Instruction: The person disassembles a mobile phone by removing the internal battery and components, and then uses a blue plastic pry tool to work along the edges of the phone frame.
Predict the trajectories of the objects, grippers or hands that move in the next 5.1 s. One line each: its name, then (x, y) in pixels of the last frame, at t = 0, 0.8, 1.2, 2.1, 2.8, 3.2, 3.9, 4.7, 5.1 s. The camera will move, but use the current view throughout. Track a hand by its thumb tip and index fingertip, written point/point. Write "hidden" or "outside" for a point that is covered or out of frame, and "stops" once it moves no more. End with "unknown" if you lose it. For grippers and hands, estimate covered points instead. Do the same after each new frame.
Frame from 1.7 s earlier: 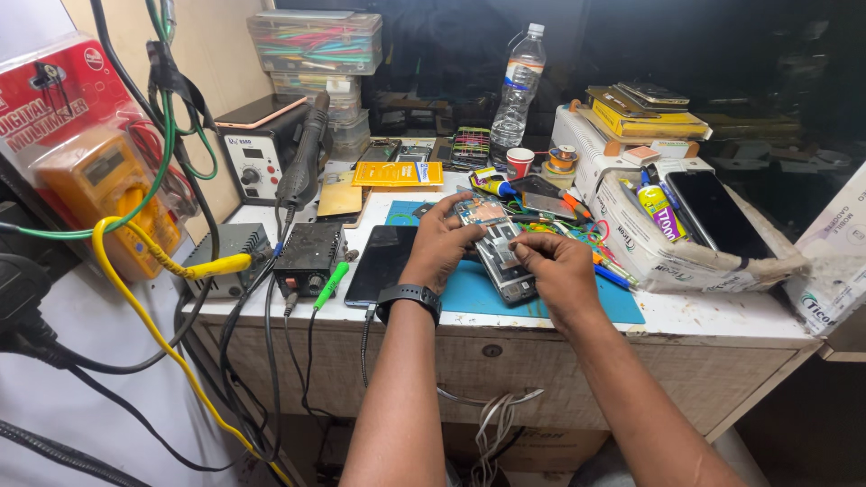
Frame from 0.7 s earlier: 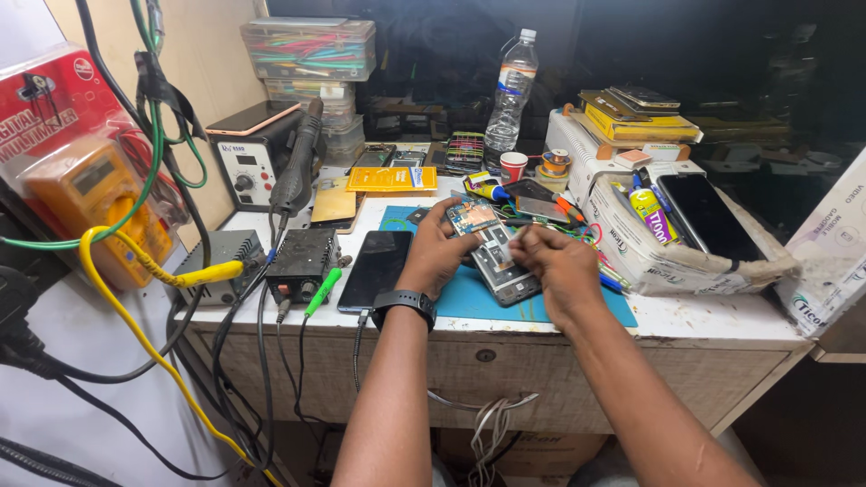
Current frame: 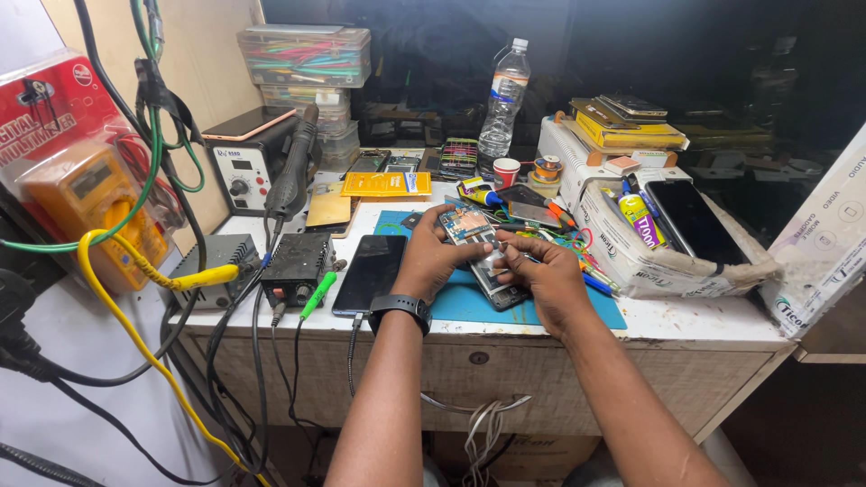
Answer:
opened phone with exposed internals: (484, 257) (486, 258) (486, 255) (485, 257) (473, 249) (465, 233) (467, 233) (472, 263) (472, 267)
left hand: (488, 249)/(456, 204) (478, 246)/(458, 208) (474, 243)/(452, 204) (468, 246)/(453, 208) (457, 237)/(438, 204) (443, 219)/(424, 205) (439, 218)/(428, 198) (438, 217)/(421, 219) (451, 221)/(431, 219)
right hand: (510, 250)/(501, 240) (499, 256)/(493, 253) (522, 240)/(515, 240) (559, 236)/(562, 229) (543, 234)/(537, 232) (547, 236)/(545, 228) (547, 241)/(543, 232) (547, 236)/(542, 230) (555, 229)/(550, 223)

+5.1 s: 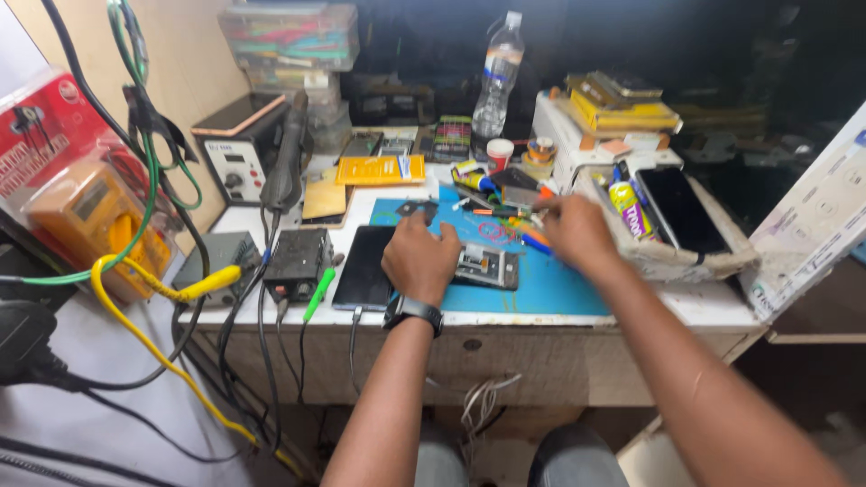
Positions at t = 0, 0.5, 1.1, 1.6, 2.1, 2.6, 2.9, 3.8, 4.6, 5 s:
orange-handled screwdriver: (547, 193) (547, 193) (547, 193) (554, 190) (565, 186) (547, 208) (542, 209) stops
left hand: (443, 221)/(424, 218) (470, 231)/(435, 228) (499, 288)/(448, 228) (499, 279)/(451, 234) (495, 274)/(451, 234) (498, 279)/(453, 238) stops
right hand: (544, 222)/(540, 215) (574, 221)/(567, 220) (575, 155)/(569, 154) (542, 190)/(544, 181) (541, 188)/(569, 153) (535, 214)/(558, 181) (533, 216)/(556, 182) (525, 227)/(542, 185) (535, 207)/(542, 180) (537, 210)/(547, 179)

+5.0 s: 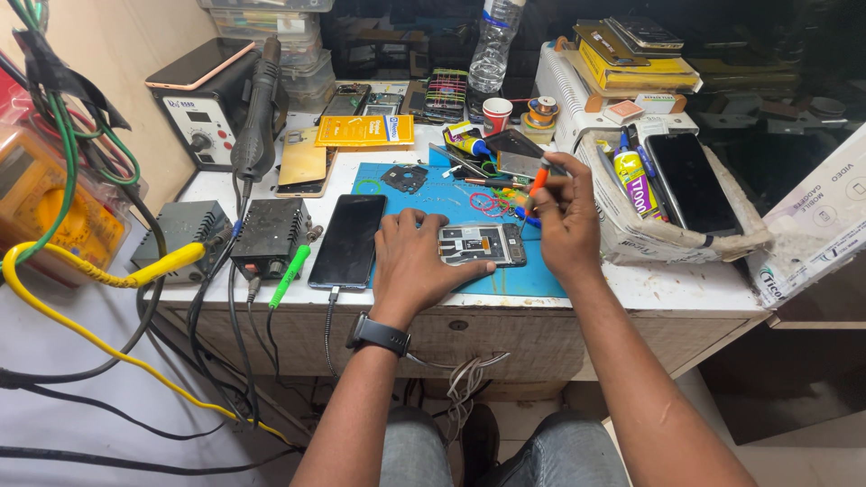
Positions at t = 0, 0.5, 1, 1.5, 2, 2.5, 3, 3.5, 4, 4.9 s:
orange-handled screwdriver: (537, 184) (541, 189) (542, 191) (573, 183) (562, 185) (572, 181) (546, 189) (522, 190) (497, 195) (486, 198)
left hand: (495, 271)/(443, 223) (495, 272)/(440, 221) (494, 272)/(440, 219) (488, 259)/(450, 213) (510, 230)/(491, 230) (467, 220)/(434, 205) (480, 277)/(440, 221) (477, 276)/(443, 218) (479, 278)/(443, 220) (477, 279)/(442, 225)
right hand: (536, 190)/(549, 155) (547, 185)/(553, 161) (553, 183)/(556, 158) (566, 179)/(602, 156) (556, 182)/(590, 159) (566, 182)/(596, 156) (536, 182)/(549, 184) (503, 226)/(526, 194) (495, 232)/(508, 203) (497, 228)/(498, 206)

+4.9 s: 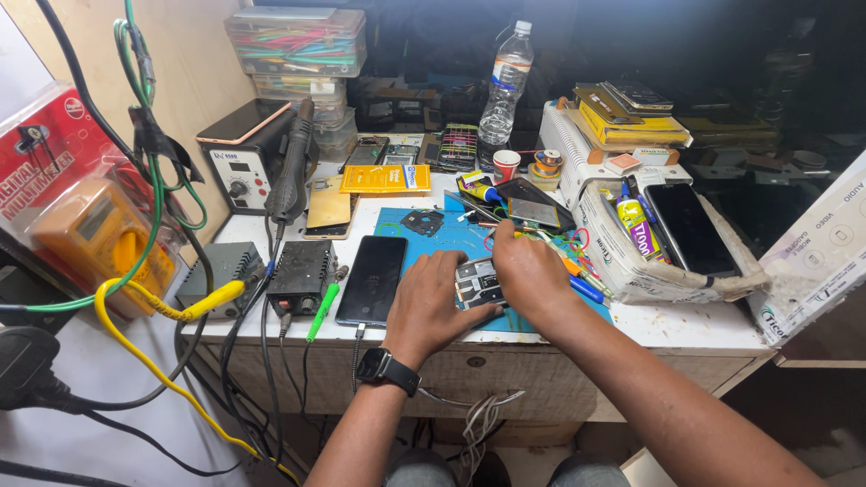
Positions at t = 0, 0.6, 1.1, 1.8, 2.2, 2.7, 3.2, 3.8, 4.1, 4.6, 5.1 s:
orange-handled screwdriver: (502, 237) (520, 231) (553, 248) (512, 194) (532, 202) (558, 212) (538, 239) (533, 237) (556, 223) (558, 234) (543, 247)
right hand: (511, 264)/(512, 244) (520, 264)/(521, 238) (529, 281)/(555, 255) (501, 214)/(512, 196) (435, 214)/(433, 206) (531, 228)/(544, 223) (515, 260)/(521, 253) (513, 256)/(520, 251) (529, 232)/(534, 231) (534, 229)/(538, 235) (512, 256)/(526, 247)

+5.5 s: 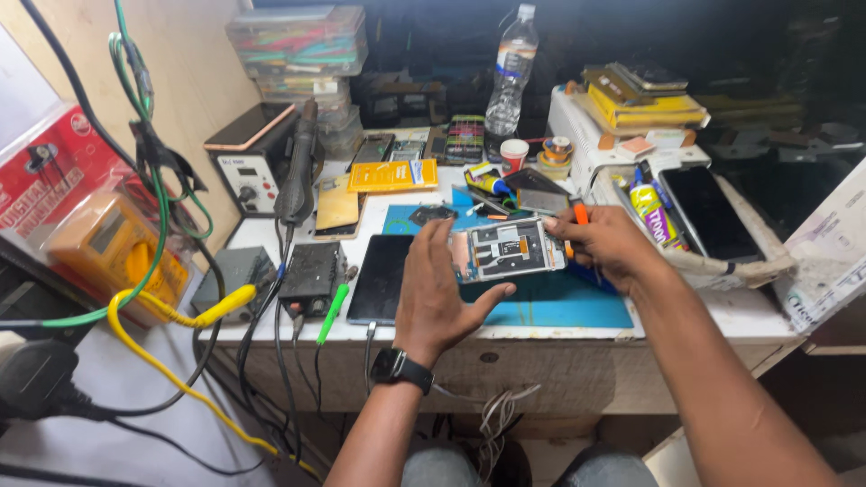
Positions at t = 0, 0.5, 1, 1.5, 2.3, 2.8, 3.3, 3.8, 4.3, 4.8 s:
opened phone with exposed internals: (498, 252) (467, 212) (467, 217) (483, 221) (484, 222) (484, 221) (480, 210) (484, 204) stops
orange-handled screwdriver: (580, 216) (537, 238) (532, 199) (516, 205) (526, 201) (521, 202) (520, 189) (527, 185) stops
left hand: (509, 289)/(448, 222) (414, 185)/(468, 172) (418, 187)/(465, 174) (449, 185)/(496, 188) (452, 184)/(503, 189) (454, 180)/(503, 177) (454, 190)/(476, 159) (464, 188)/(484, 158) (466, 191)/(488, 163) (472, 193)/(495, 169)
right hand: (547, 225)/(556, 234) (500, 246)/(504, 245) (504, 194)/(504, 185) (486, 208)/(491, 193) (488, 204)/(501, 187) (492, 199)/(497, 195) (488, 196)/(493, 209) (497, 198)/(495, 208) (497, 194)/(501, 202) (499, 191)/(501, 202)

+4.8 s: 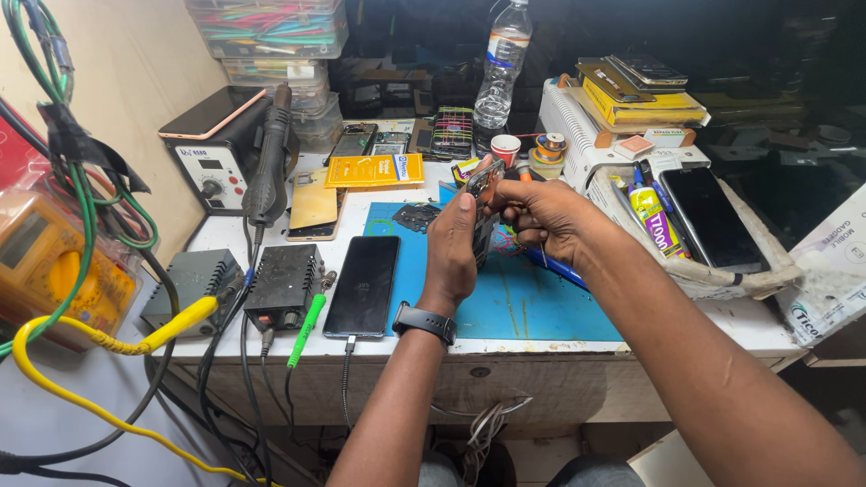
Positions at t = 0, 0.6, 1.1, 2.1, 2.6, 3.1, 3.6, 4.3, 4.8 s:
opened phone with exposed internals: (483, 211) (482, 213) (481, 211) (470, 225) (472, 234) (453, 224) (444, 227) (452, 231) (452, 236)
orange-handled screwdriver: (526, 187) (524, 190) (518, 190) (533, 198) (491, 219) (508, 253) (530, 249) (527, 245) (519, 251)
left hand: (463, 197)/(489, 169) (461, 197)/(486, 168) (457, 196)/(484, 166) (438, 186)/(484, 174) (434, 185)/(477, 188) (402, 188)/(459, 187) (390, 193)/(449, 184) (401, 193)/(460, 190) (392, 197)/(462, 193)
right hand: (493, 194)/(494, 206) (492, 196)/(494, 209) (485, 209)/(492, 216) (495, 206)/(498, 197) (489, 213)/(472, 205) (515, 246)/(492, 234) (516, 234)/(505, 225) (490, 253)/(505, 236) (483, 265)/(501, 250)

